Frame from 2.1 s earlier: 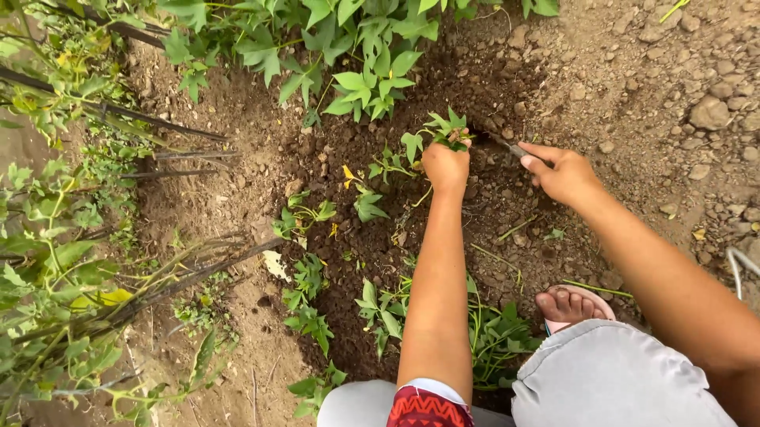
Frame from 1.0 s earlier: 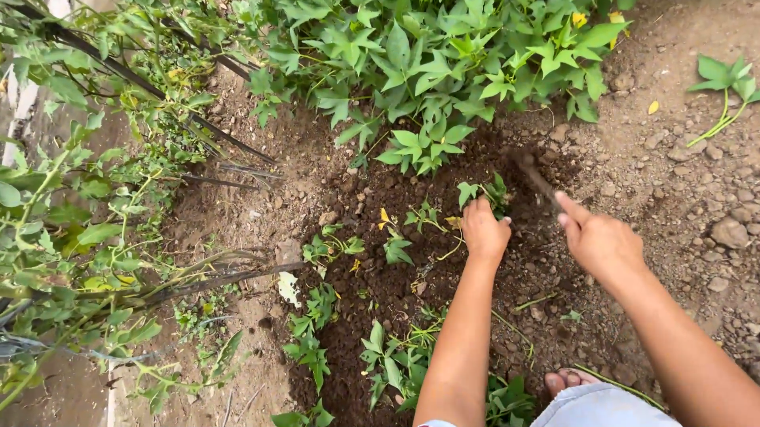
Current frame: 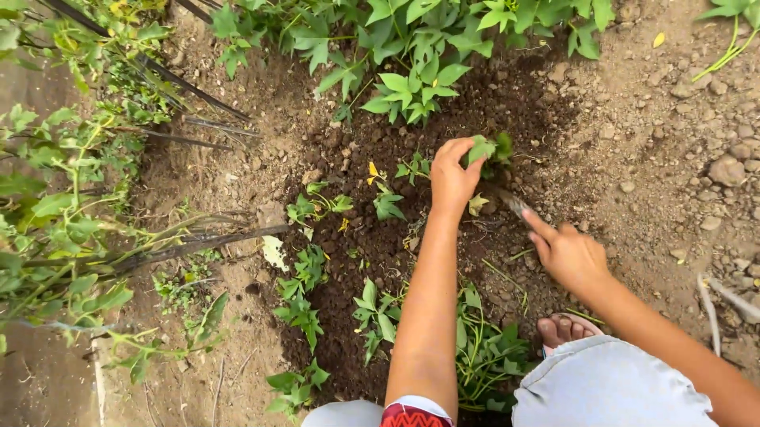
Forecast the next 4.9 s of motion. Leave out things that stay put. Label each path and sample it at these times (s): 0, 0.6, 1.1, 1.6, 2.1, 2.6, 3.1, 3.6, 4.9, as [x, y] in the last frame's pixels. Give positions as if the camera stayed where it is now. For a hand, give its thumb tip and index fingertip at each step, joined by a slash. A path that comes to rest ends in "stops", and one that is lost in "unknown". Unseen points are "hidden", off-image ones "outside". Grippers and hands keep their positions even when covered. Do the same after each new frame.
knife: [513, 203] [510, 214] [517, 208] [525, 202] [558, 209] [547, 178] [560, 140] [521, 253] [434, 230]
broad-leafed cutting: [489, 151] [482, 128] [505, 145] [481, 149] [481, 143] [493, 143] stops
thin vine with a yellow leaf: [451, 179] [451, 179] [451, 179] [451, 179] [451, 179] [451, 179] [451, 179] [442, 197] [426, 254]
left hand: [485, 155]/[475, 142] [514, 160]/[512, 123] [550, 184]/[534, 149] [497, 169]/[493, 142] [500, 172]/[499, 137] [523, 178]/[513, 141] [514, 190]/[521, 161] [438, 214]/[437, 204] [464, 256]/[454, 241]
right hand: [532, 237]/[523, 212] [521, 235]/[516, 213] [543, 210]/[526, 207] [545, 211]/[532, 198] [597, 239]/[585, 206] [553, 190]/[550, 166] [582, 169]/[576, 141] [563, 281]/[540, 257] [450, 246]/[444, 225]

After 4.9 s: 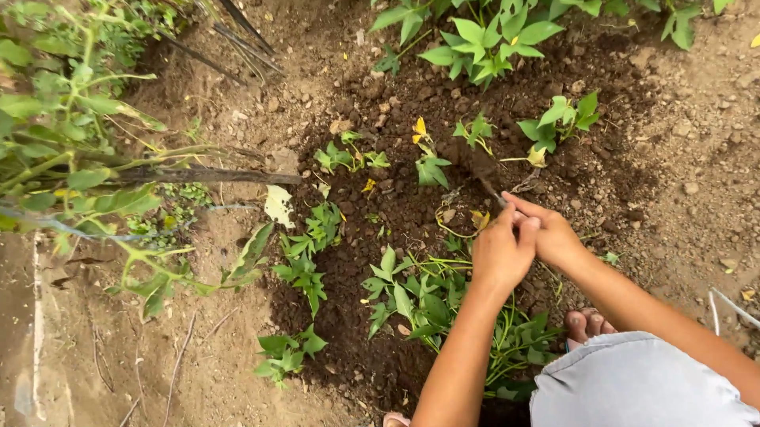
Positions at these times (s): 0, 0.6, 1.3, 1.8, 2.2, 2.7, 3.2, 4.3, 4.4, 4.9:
knife: [494, 196] [548, 233] [556, 176] [526, 151] [480, 226] [509, 203] [483, 220] [397, 212] [390, 211] [387, 204]
thin vine with a yellow leaf: [470, 225] [470, 225] [470, 225] [470, 225] [474, 229] [479, 233] hidden [400, 244] stops
left hand: [536, 224]/[514, 210] [614, 273]/[582, 288] [637, 247]/[580, 192] [588, 226]/[536, 198] [534, 211]/[503, 224] [470, 235]/[468, 228] [424, 252]/[393, 215] [445, 229]/[439, 195] [442, 228]/[437, 192] [418, 222]/[415, 187]
right hand: [507, 216]/[500, 194] [576, 274]/[558, 242] [571, 192]/[559, 175] [548, 187]/[543, 158] [502, 233]/[484, 222] [558, 219]/[534, 199] [502, 229]/[487, 220] [423, 225]/[417, 225] [425, 225]/[420, 225] [403, 227]/[400, 226]

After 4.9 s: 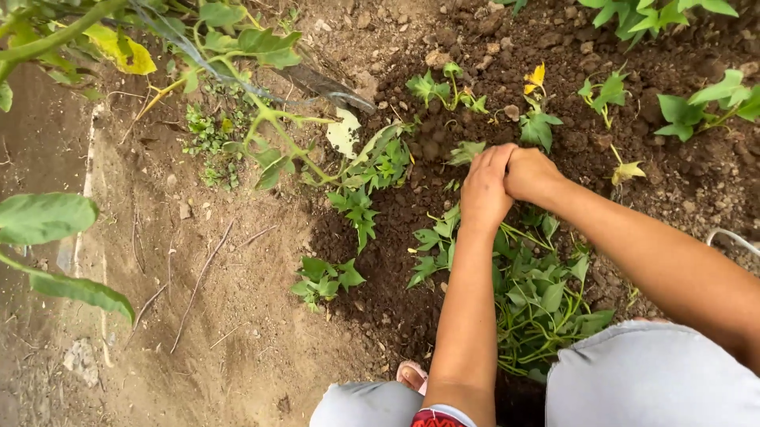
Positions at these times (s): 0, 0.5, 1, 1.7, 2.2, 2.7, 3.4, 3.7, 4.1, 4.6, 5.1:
knife: [479, 156] [478, 147] [536, 169] [723, 215] [712, 197] [618, 229] [639, 209] [601, 181] [595, 206] [588, 235] [582, 262]
long-stemmed cutting with small leaves: [465, 155] [465, 155] [465, 155] [668, 170] [577, 154] [544, 174] [511, 203] [527, 176] [483, 194] [499, 202] [499, 202]
bunch of leafy cuttings: [520, 294] [520, 294] [520, 294] [520, 294] [520, 294] [520, 294] [520, 294] [520, 294] [520, 294] [531, 327] [533, 325]
left hand: [502, 184]/[513, 145] [520, 187]/[534, 145] [595, 200]/[616, 166] [615, 204]/[604, 167] [544, 177]/[546, 173] [506, 195]/[508, 204] [482, 198]/[494, 189] [503, 176]/[508, 169] [458, 218]/[459, 212] [554, 296]/[555, 289] [510, 276]/[508, 266]
right hand: [494, 183]/[488, 183] [518, 186]/[510, 186] [596, 204]/[583, 201] [755, 239]/[731, 223] [748, 227]/[716, 202] [637, 248]/[630, 221] [657, 229]/[659, 211] [646, 215]/[656, 225] [601, 185]/[599, 189] [547, 194]/[551, 192] [598, 289]/[615, 269]

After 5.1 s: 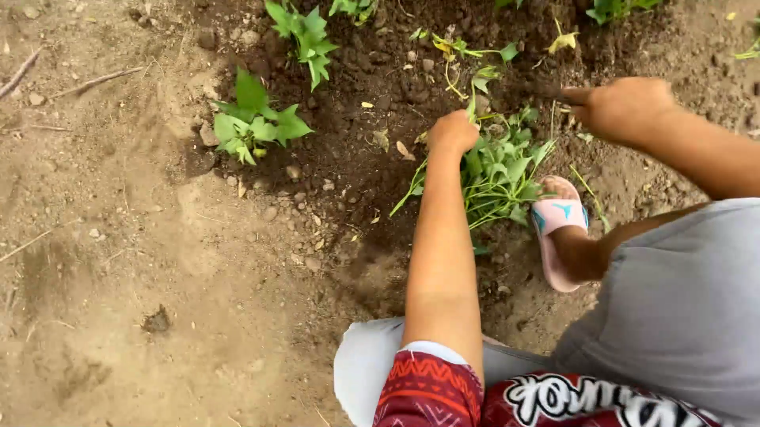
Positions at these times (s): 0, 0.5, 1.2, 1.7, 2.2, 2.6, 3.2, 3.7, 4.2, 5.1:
knife: [556, 93] [561, 65] [581, 145] [505, 46] [519, 155] [530, 157] [508, 148] [513, 151] [514, 151] [531, 162]
long-stemmed cutting with small leaves: [469, 51] [469, 51] [377, 99] [400, 113] [397, 124] [405, 121] stops
bunch of leafy cuttings: [493, 172] [528, 205] [518, 223] stops
left hand: [474, 126]/[467, 123] [536, 185]/[528, 190] [411, 112]/[422, 106] [441, 133]/[429, 107] [458, 127]/[422, 86] [462, 126]/[394, 93] [453, 113]/[436, 95] [442, 114]/[421, 96] [450, 112]/[429, 92] [427, 100]/[439, 92]
right hand: [573, 109]/[578, 100] [579, 89]/[574, 59] [608, 141]/[587, 139] [544, 64]/[511, 36] [480, 159]/[467, 143] [500, 137]/[485, 124] [485, 119]/[467, 110] [493, 119]/[472, 107] [491, 124]/[474, 108] [496, 123]/[475, 116]

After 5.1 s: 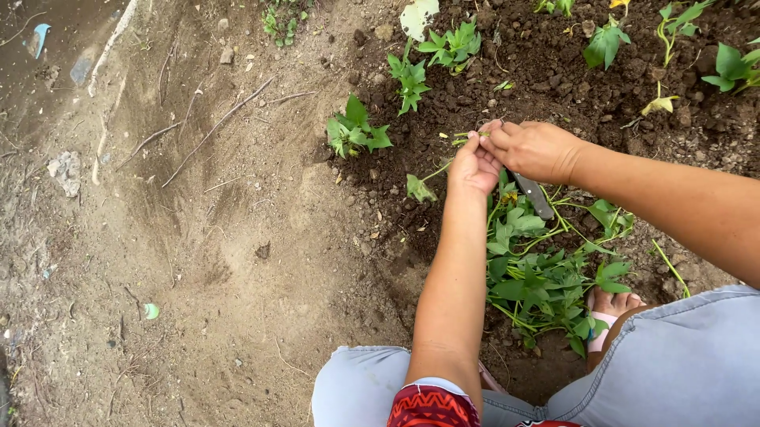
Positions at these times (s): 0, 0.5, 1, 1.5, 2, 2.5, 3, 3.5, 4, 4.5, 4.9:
knife: [532, 192] [522, 174] [523, 176] [516, 152] [514, 147] [523, 136] [532, 124] [541, 111] [522, 113] [520, 110] [534, 102]
long-stemmed cutting with small leaves: [463, 145] [454, 116] [443, 124] [439, 129] [444, 125] [442, 124] [438, 130] [443, 130] [449, 131] stops
left hand: [473, 130]/[486, 126] [465, 124]/[469, 113] [453, 128]/[449, 119] [446, 132]/[443, 126] [452, 128]/[449, 125] [450, 126]/[444, 125] [446, 131]/[439, 129] [452, 132]/[446, 130] [457, 134]/[450, 131] [462, 136]/[453, 135] [463, 133]/[455, 132]
right hand: [505, 151]/[487, 141] [494, 128]/[476, 121] [505, 134]/[492, 112] [522, 211]/[529, 186] [535, 198]/[533, 161] [557, 125]/[577, 130] [566, 100]/[569, 97] [552, 122]/[548, 114] [545, 140]/[538, 127] [542, 129]/[552, 137] [553, 113]/[544, 102]

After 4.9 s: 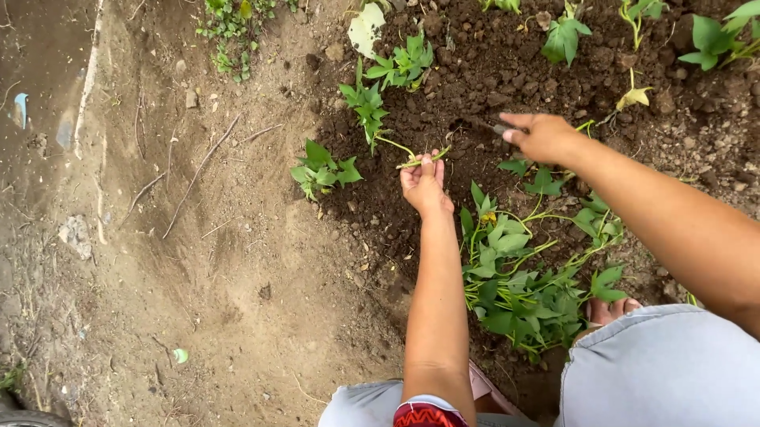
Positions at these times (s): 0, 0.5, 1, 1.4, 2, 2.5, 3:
knife: [489, 126] [495, 132] [478, 137] [488, 125] [540, 87] [502, 115] [502, 131]
long-stemmed cutting with small leaves: [417, 160] [415, 163] [409, 162] [430, 129] [465, 94] [456, 105] [457, 99]
left hand: [427, 159]/[419, 158] [426, 162]/[417, 161] [420, 162]/[412, 162] [442, 135]/[433, 130] [457, 125]/[452, 120] [463, 135]/[457, 134] [475, 152]/[445, 142]
right hand: [510, 138]/[502, 122] [517, 154]/[510, 137] [502, 155]/[515, 151] [509, 128]/[505, 125] [569, 87]/[556, 84] [522, 144]/[513, 129] [525, 163]/[516, 142]

